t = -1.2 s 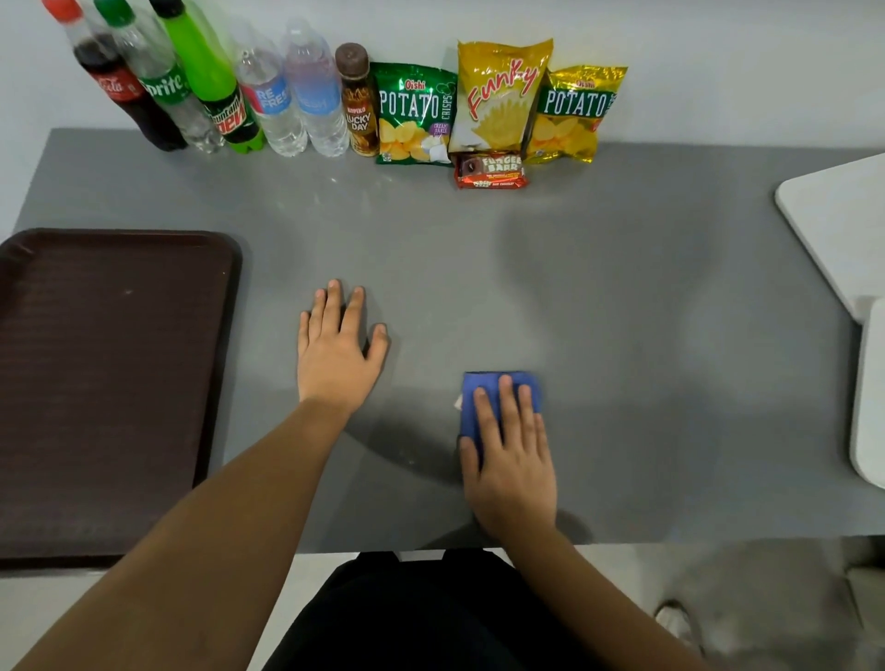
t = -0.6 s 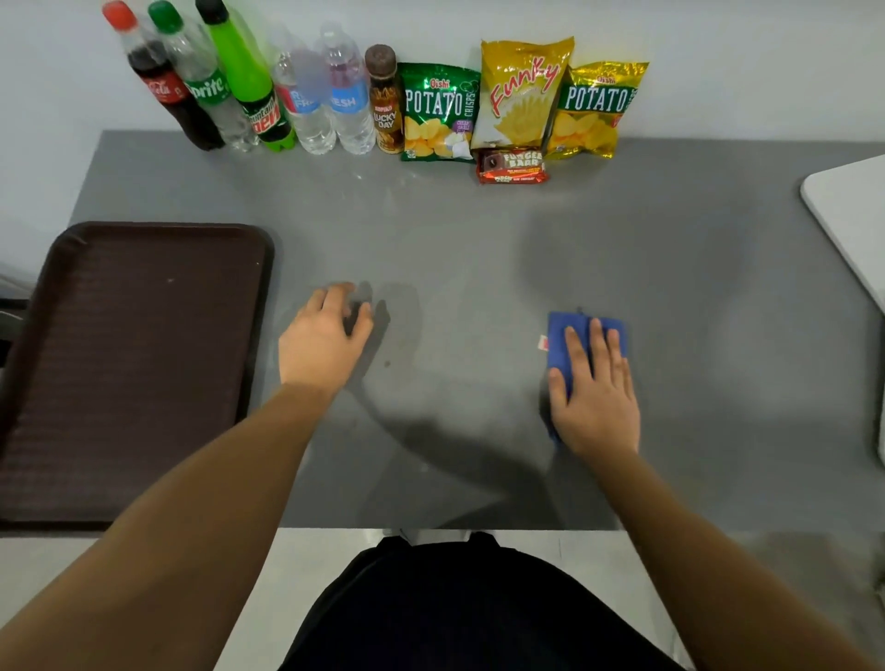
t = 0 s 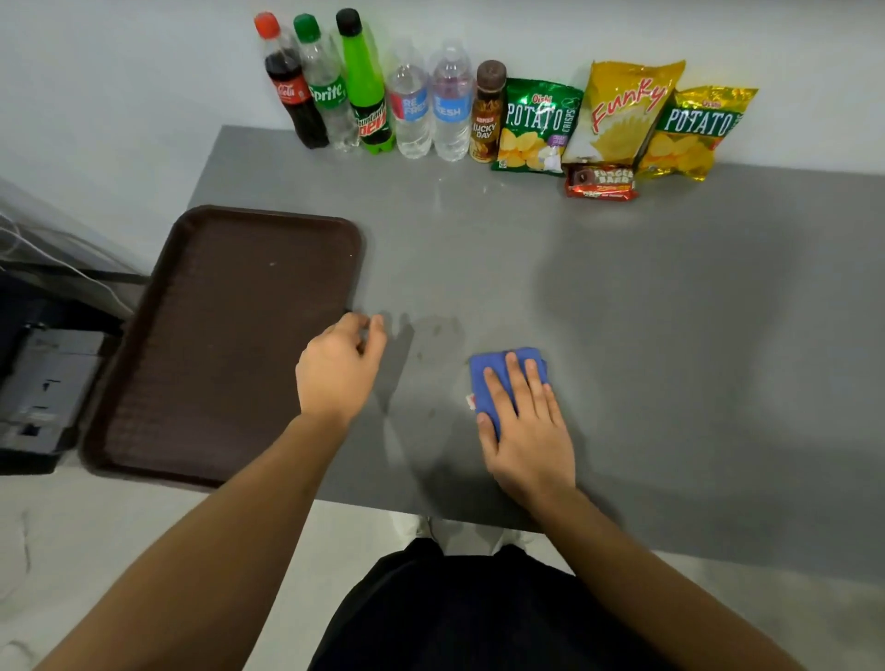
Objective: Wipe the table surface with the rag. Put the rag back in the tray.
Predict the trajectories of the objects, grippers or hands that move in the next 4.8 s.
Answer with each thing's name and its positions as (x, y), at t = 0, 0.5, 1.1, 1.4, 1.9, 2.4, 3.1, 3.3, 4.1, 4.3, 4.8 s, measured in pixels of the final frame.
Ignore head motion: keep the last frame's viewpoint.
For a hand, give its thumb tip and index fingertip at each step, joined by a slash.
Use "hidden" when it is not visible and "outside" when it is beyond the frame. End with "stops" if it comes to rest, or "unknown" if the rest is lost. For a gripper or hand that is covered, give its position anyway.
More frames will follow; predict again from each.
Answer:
blue rag: (512, 396) (552, 383) (387, 382) (428, 321) (449, 396) (374, 350) (419, 359) (422, 358) (376, 350) (320, 346) (232, 383)
left hand: (373, 318)/(366, 336) (308, 318)/(303, 359) (278, 316)/(272, 357) (290, 320)/(273, 360) (280, 323)/(265, 364) (273, 327)/(266, 365) (276, 350)/(273, 388) (273, 353)/(275, 389) (258, 354)/(267, 377) (262, 359)/(274, 354) (202, 357)/(229, 361)
right hand: (487, 414)/(497, 370) (527, 387)/(545, 349) (367, 406)/(370, 362) (408, 327)/(416, 291) (426, 413)/(442, 370) (348, 362)/(362, 322) (406, 339)/(429, 306) (418, 340)/(433, 297) (379, 332)/(379, 317) (319, 331)/(324, 309) (242, 370)/(259, 353)

